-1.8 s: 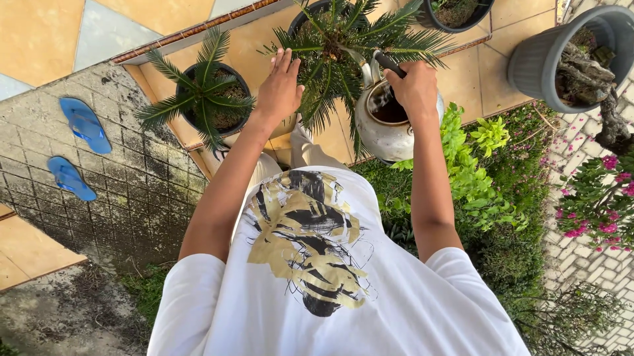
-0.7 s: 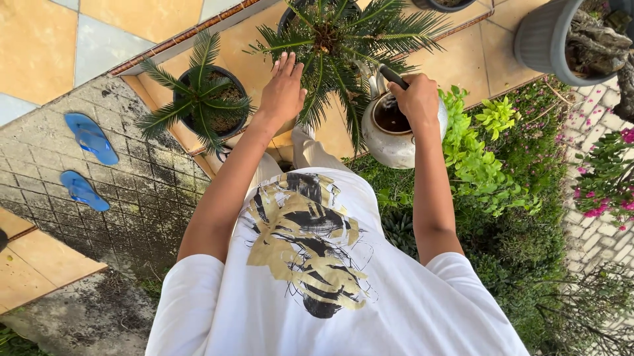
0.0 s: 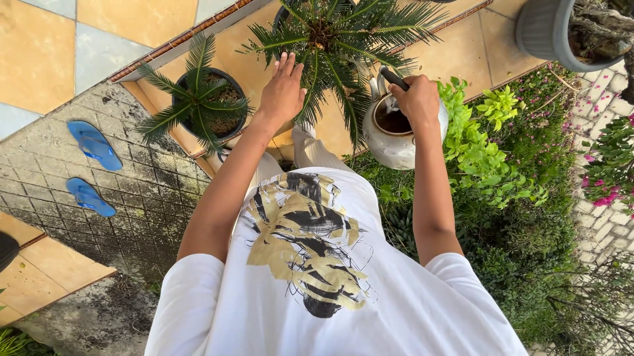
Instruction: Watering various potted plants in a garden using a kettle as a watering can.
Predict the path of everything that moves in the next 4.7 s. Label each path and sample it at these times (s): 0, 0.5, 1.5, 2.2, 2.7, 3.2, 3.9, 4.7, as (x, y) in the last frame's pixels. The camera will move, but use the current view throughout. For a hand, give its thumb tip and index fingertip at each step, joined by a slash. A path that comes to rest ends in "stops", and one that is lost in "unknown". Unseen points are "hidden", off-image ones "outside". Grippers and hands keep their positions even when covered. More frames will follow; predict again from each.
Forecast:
silver metal kettle with black handle: (402, 127) (402, 126) (403, 126) (406, 123) (409, 122) (409, 122) (411, 120) (415, 117)
left hand: (303, 89)/(299, 63) (304, 90)/(301, 64) (305, 91)/(302, 65) (301, 89)/(296, 64) (284, 86)/(287, 59) (278, 83)/(277, 55) (284, 83)/(283, 56) (285, 84)/(283, 54)
right hand: (391, 87)/(403, 82) (389, 85)/(403, 81) (389, 85)/(400, 80) (392, 81)/(401, 77) (394, 81)/(404, 76) (393, 80)/(403, 74) (392, 78)/(402, 73) (392, 74)/(404, 69)

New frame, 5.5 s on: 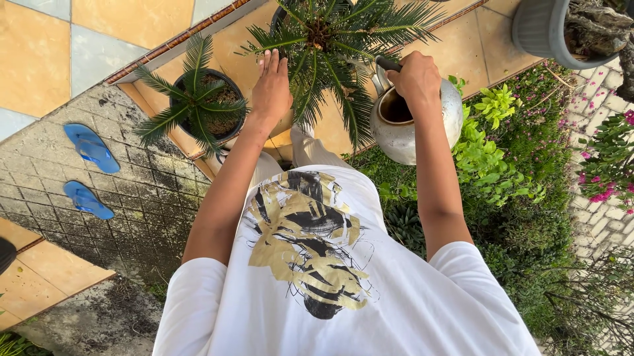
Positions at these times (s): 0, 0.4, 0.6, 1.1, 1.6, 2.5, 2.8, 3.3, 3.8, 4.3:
silver metal kettle with black handle: (412, 119) (412, 117) (410, 117) (401, 126) (421, 171) (422, 220) stops
left hand: (282, 87)/(280, 57) (281, 85)/(280, 57) (280, 87)/(278, 58) (290, 84)/(285, 59) (329, 88)/(332, 65) (383, 126)/(403, 106) stops
right hand: (387, 75)/(401, 71) (386, 74)/(400, 68) (387, 74)/(400, 69) (413, 95)/(423, 93) (451, 152)/(455, 151) (456, 186)/(462, 186) (458, 187)/(464, 187) (450, 186)/(456, 186) (451, 183)/(457, 183) (456, 187)/(462, 189)

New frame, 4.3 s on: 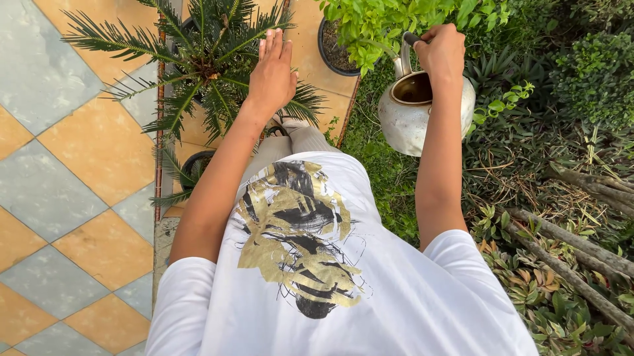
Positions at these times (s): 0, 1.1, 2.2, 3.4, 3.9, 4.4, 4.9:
silver metal kettle with black handle: (421, 108) (424, 96) (456, 65) (417, 68) (328, 27) (184, 81) (123, 226)
left hand: (292, 73)/(286, 40) (287, 73)/(278, 42) (283, 63)/(274, 32) (278, 68)/(269, 39) (245, 72)/(226, 45) (179, 119)/(145, 110) (130, 251)/(118, 254)
right hand: (418, 44)/(428, 38) (419, 24)/(428, 17) outside (419, 15)/(431, 6) (330, 16)/(341, 11) (185, 79)/(190, 79) (131, 234)/(120, 230)

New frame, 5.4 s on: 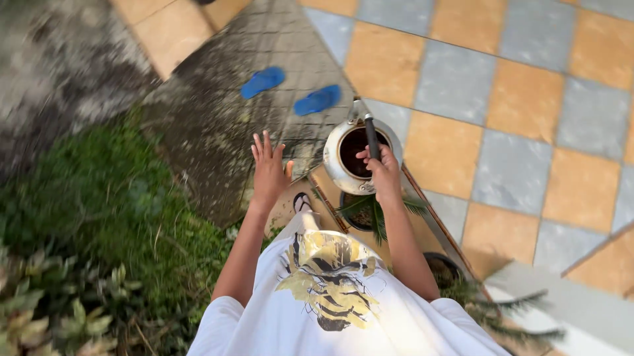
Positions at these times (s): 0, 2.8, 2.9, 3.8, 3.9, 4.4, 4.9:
silver metal kettle with black handle: (361, 155) outside outside outside outside outside outside
right hand: (369, 163)/(367, 148) outside outside outside outside outside outside

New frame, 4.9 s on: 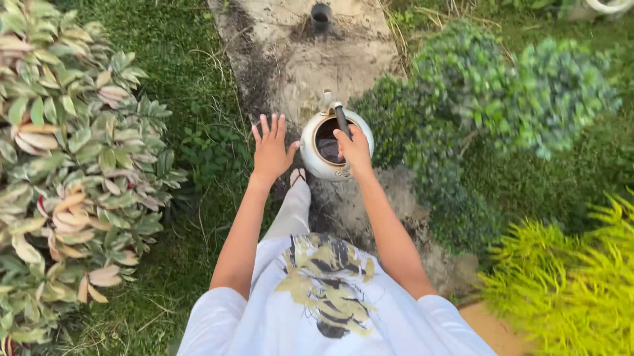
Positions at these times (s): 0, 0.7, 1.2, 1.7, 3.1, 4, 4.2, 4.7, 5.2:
silver metal kettle with black handle: (336, 143) (351, 21) outside outside outside outside outside outside outside
left hand: (298, 145)/(281, 117) (309, 9)/outside outside outside outside outside outside outside outside
right hand: (336, 132)/(339, 138) (359, 8)/(359, 12) outside outside outside outside outside outside outside

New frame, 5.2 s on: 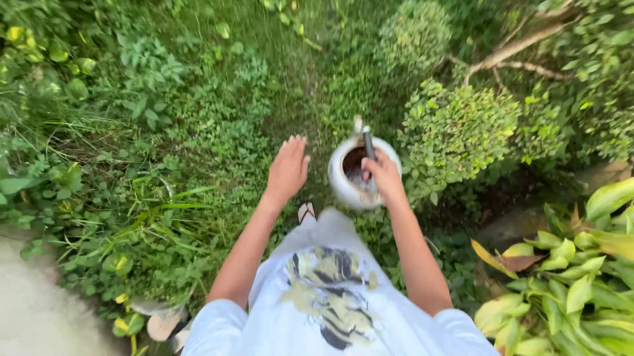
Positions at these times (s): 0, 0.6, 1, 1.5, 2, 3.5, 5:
silver metal kettle with black handle: (364, 171) (361, 63) outside outside outside outside outside
left hand: (306, 159)/(303, 140) (306, 36)/(299, 12) outside outside outside outside outside
right hand: (364, 164)/(363, 156) (364, 47)/(364, 46) outside outside outside outside outside

